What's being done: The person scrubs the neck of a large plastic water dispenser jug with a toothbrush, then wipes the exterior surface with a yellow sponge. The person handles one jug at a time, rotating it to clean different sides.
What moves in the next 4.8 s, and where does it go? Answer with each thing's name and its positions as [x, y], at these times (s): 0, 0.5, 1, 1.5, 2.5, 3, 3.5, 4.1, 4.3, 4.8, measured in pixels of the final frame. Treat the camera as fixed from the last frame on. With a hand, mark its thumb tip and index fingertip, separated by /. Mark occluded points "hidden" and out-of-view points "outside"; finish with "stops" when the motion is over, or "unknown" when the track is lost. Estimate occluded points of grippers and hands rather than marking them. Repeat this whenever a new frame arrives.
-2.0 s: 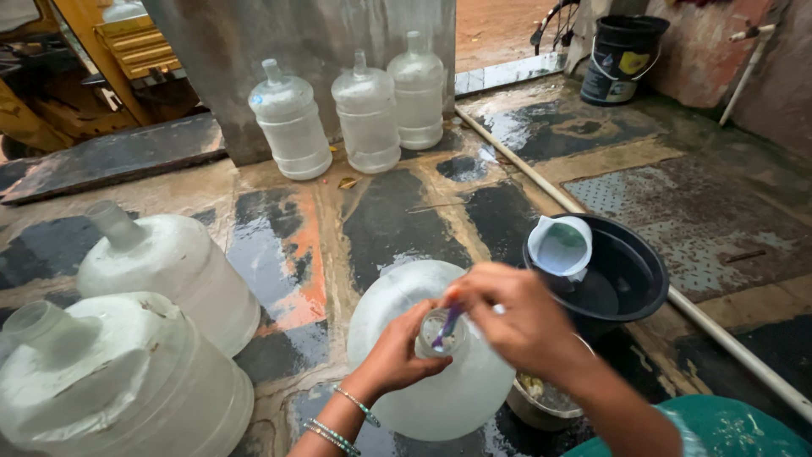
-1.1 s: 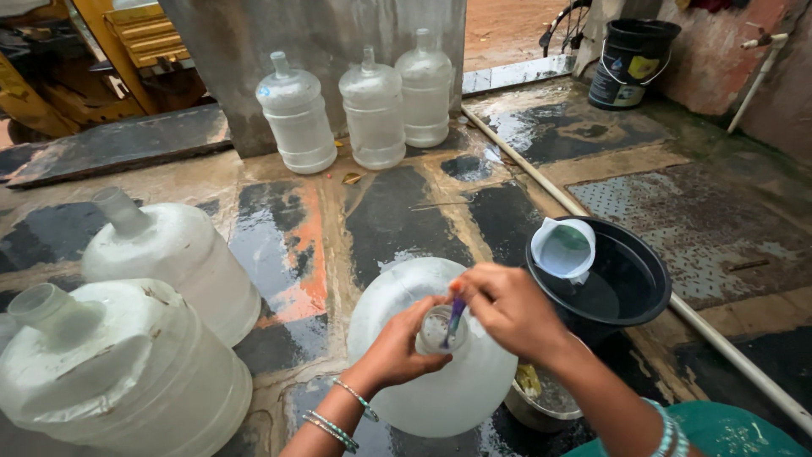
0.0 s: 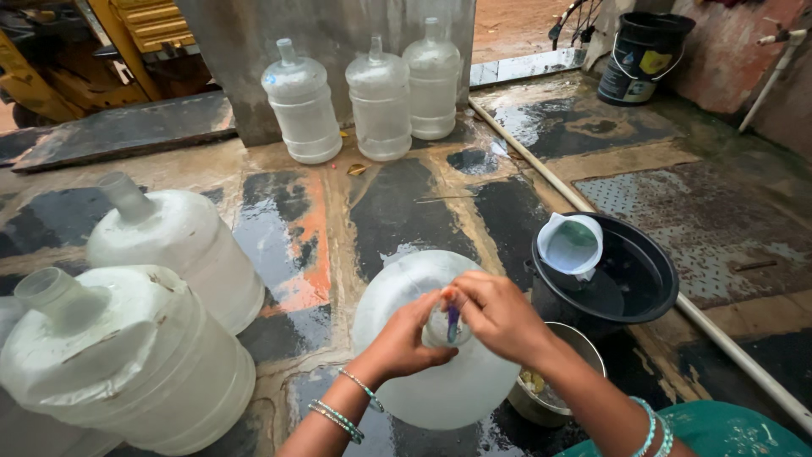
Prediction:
purple and teal toothbrush: [453, 319] [456, 322] [463, 325] [467, 304] [455, 305] [450, 309] [443, 318] [452, 315] [474, 305] [457, 300]
left hand: [455, 354]/[455, 298] [456, 357]/[457, 297] [454, 355]/[457, 299] [454, 343]/[441, 287] [446, 351]/[437, 299] stops
right hand: [449, 289]/[452, 300] [459, 296]/[459, 302] [470, 298]/[468, 309] [490, 273]/[484, 287] [473, 270]/[463, 283] [451, 282]/[449, 289] [440, 290]/[442, 303] [447, 286]/[450, 301] [498, 270]/[489, 293] [458, 268]/[465, 281]

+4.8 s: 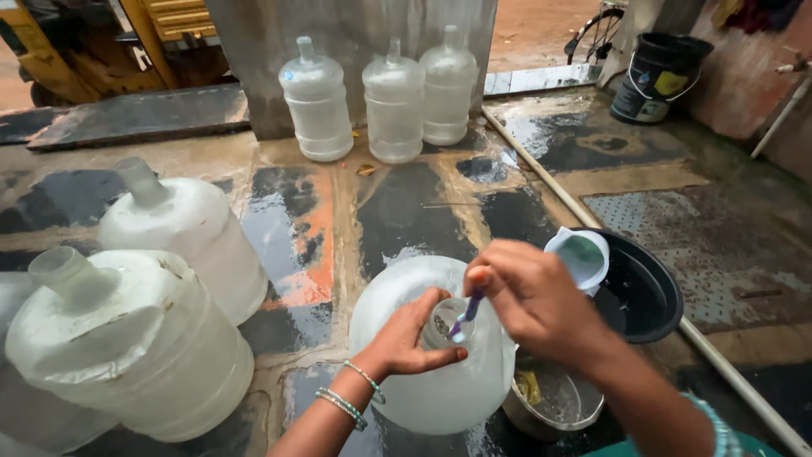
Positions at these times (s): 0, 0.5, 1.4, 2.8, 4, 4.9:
purple and teal toothbrush: [471, 308] [464, 309] [480, 311] [482, 303] [486, 318] [464, 318]
left hand: [463, 352]/[451, 303] [475, 345]/[455, 302] [483, 332]/[456, 293] [486, 341]/[464, 296] [478, 339]/[459, 295] [479, 338]/[458, 295]
right hand: [475, 277]/[480, 289] [465, 283]/[466, 293] [493, 288]/[488, 297] [501, 271]/[492, 283] [505, 308]/[499, 307] [462, 296]/[462, 302]

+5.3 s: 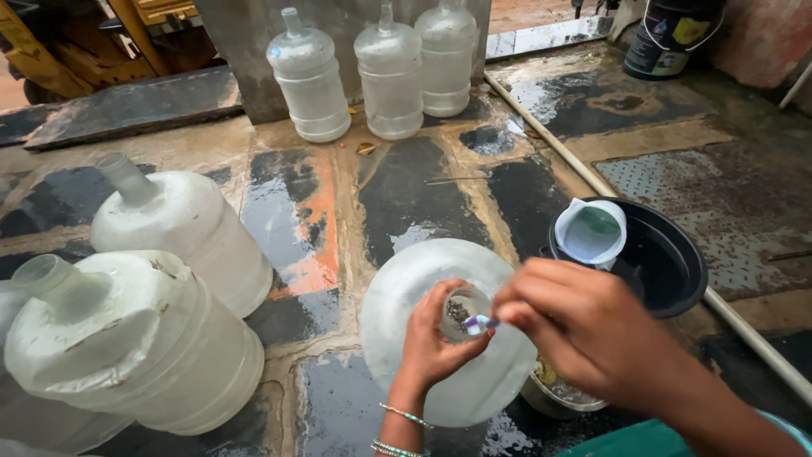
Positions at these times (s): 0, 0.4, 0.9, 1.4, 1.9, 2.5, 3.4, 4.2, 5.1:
purple and teal toothbrush: [487, 322] [503, 307] [476, 297] [484, 294] [502, 287] [511, 292] [489, 306] [509, 306] [491, 314]
left hand: [489, 332]/[463, 285] [490, 335]/[465, 288] [490, 308]/[460, 272] [490, 317]/[459, 272] [493, 332]/[479, 282] [488, 325]/[472, 279] [497, 332]/[482, 286] stops
right hand: [507, 308]/[506, 308] [527, 267]/[520, 290] [481, 289]/[482, 287] [488, 266]/[483, 282] [530, 244]/[513, 263] [546, 264]/[532, 279] [483, 278]/[485, 285] [530, 275]/[525, 292] [494, 303]/[494, 304]

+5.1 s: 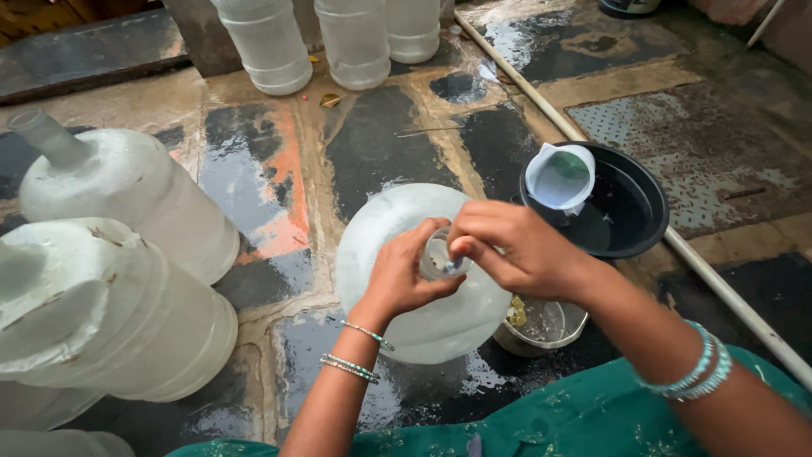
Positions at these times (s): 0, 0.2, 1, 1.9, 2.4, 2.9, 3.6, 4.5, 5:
large translucent plastic water jug: [422, 275] [423, 275] [409, 246] [402, 251] [386, 277] [376, 293] [343, 282] [339, 275] [333, 255]
purple and teal toothbrush: [457, 260] [499, 233] hidden hidden [535, 303] stops
yellow sponge: [516, 311] [516, 311] [516, 311] [513, 295] [468, 205] [427, 262] [365, 203] [374, 197] [375, 195]
left hand: [461, 277]/[448, 231] [459, 276]/[446, 227] [436, 239]/[416, 202] [422, 242]/[401, 209] [397, 238]/[395, 214] [394, 262]/[379, 226] [342, 257]/[339, 230] [315, 220]/[302, 209] [352, 225]/[325, 188]
right hand: [457, 247]/[458, 248] [562, 201]/[541, 205] [531, 287]/[533, 288] [517, 278]/[515, 281] [495, 193]/[475, 188] [428, 255]/[444, 227] [380, 220]/[372, 196] [393, 218]/[387, 196] [369, 238]/[388, 198]

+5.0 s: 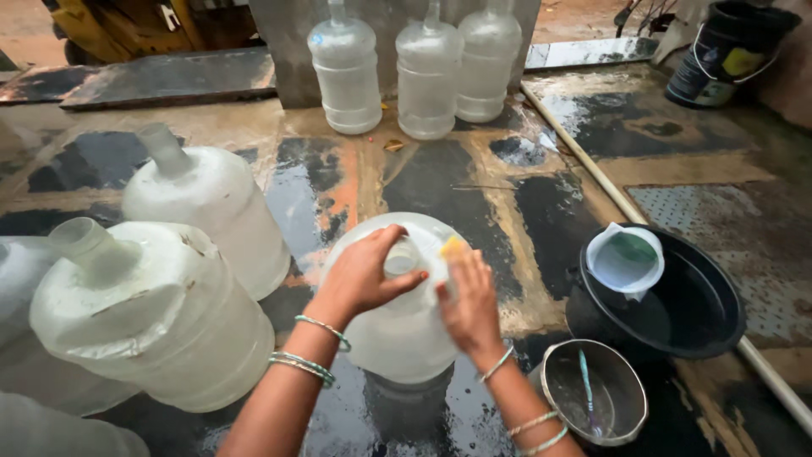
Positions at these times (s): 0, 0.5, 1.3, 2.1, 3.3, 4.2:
large translucent plastic water jug: [400, 301] [400, 302] [402, 308] [412, 318] [382, 317] [376, 324]
yellow sponge: [453, 249] [460, 249] [437, 269] [387, 360] [415, 261] [415, 263]
left hand: [424, 274]/[402, 233] [405, 237]/[380, 221] [372, 237]/[347, 228] [376, 268]/[346, 254] [315, 258]/[294, 252] [299, 262]/[280, 260]
right hand: [433, 288]/[454, 250] [452, 279]/[459, 245] [411, 314]/[440, 271] [349, 445]/[363, 363] [419, 305]/[415, 265] [431, 269]/[414, 262]

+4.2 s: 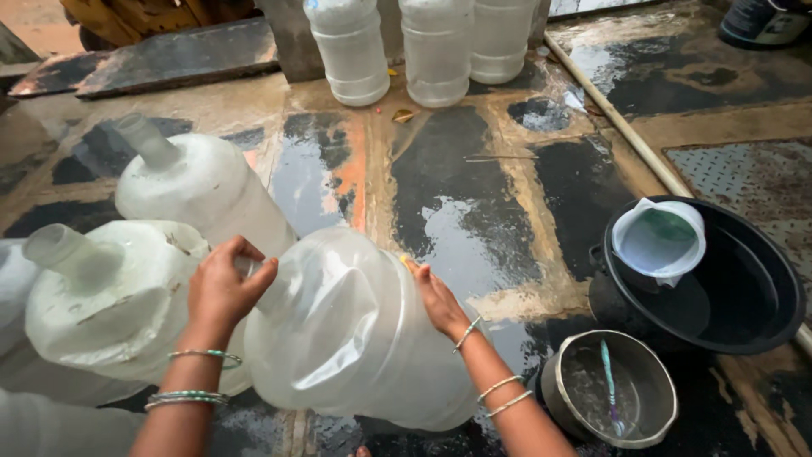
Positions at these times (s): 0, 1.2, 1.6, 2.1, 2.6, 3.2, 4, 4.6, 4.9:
large translucent plastic water jug: [363, 330] [368, 329] [388, 326] [388, 329] [388, 326] [391, 327] [403, 328] [405, 311] [406, 309]
yellow sponge: [406, 261] [494, 337] [514, 318] [472, 300] [419, 317] [522, 328] [492, 295] [441, 316] [416, 297]
left hand: [274, 266]/[256, 264] [271, 266]/[252, 264] [281, 266]/[262, 268] [279, 270]/[260, 274] [269, 269]/[251, 276] [268, 267]/[249, 287] [306, 279]/[278, 261] [319, 263]/[293, 260] [319, 266]/[294, 257]
right hand: [422, 269]/[408, 258] [520, 310]/[480, 325] [535, 304]/[499, 306] [465, 328]/[478, 297] [416, 380]/[419, 316] [563, 326]/[505, 325] [481, 307]/[494, 283] [406, 387]/[440, 310] [390, 381]/[418, 293]

